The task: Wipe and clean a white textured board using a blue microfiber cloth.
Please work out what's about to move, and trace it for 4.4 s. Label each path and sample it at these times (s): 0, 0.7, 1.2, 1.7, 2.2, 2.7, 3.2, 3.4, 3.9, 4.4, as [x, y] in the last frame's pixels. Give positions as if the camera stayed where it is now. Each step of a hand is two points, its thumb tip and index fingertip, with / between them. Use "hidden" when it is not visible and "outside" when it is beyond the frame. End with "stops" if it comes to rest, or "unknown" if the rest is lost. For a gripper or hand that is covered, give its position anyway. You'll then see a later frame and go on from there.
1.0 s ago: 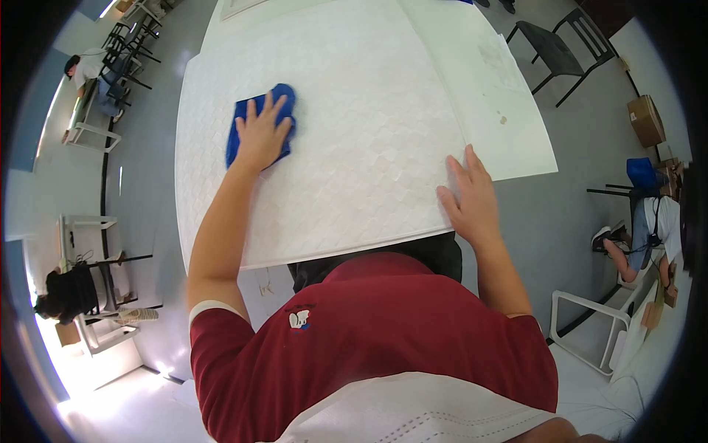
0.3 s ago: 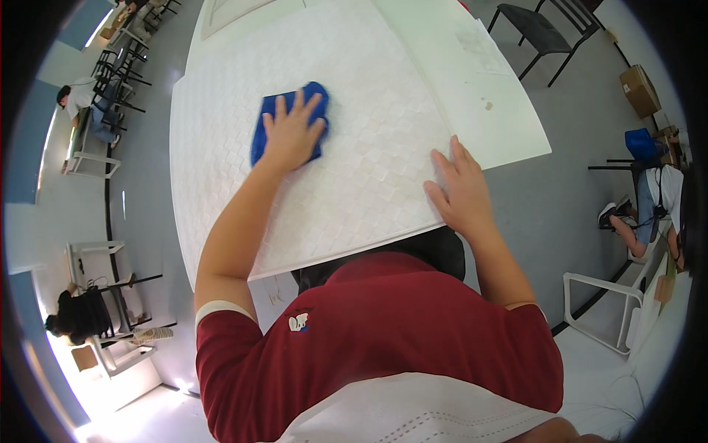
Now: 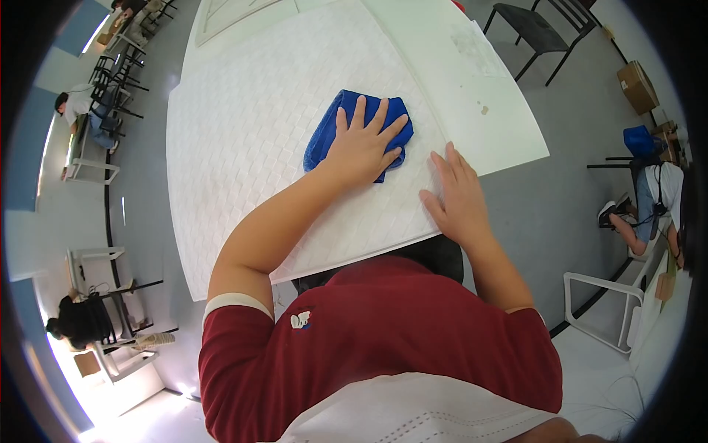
blue microfiber cloth: [358, 135] [324, 140] [240, 137] [189, 139] [289, 71] [360, 54] [362, 51] [371, 63] [386, 136] [393, 164]
left hand: [394, 150]/[403, 117] [352, 152]/[355, 117] unknown

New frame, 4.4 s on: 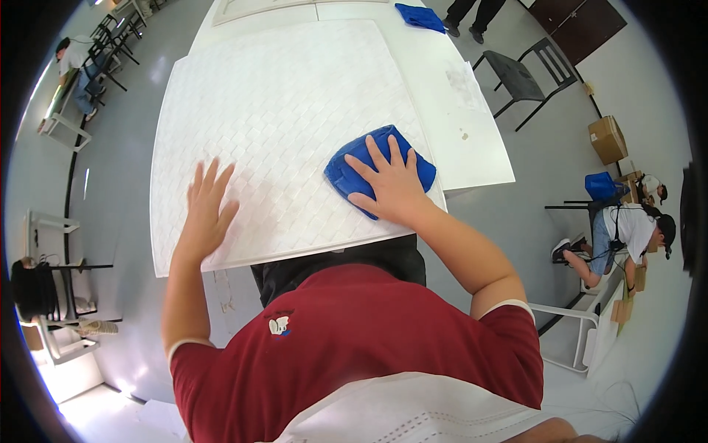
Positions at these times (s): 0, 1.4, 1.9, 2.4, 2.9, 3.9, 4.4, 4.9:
blue microfiber cloth: [379, 171] [409, 150] [411, 148] [375, 157] [368, 147] [324, 158] [325, 155] [408, 153]
left hand: [236, 203]/[237, 168] [235, 234]/[225, 203] stops
right hand: [353, 198]/[351, 158] [404, 149]/[413, 125] [405, 147]/[412, 124] [360, 174]/[355, 143] [360, 150]/[353, 129] [306, 173]/[298, 138] [309, 166]/[301, 141] [393, 155]/[399, 125]

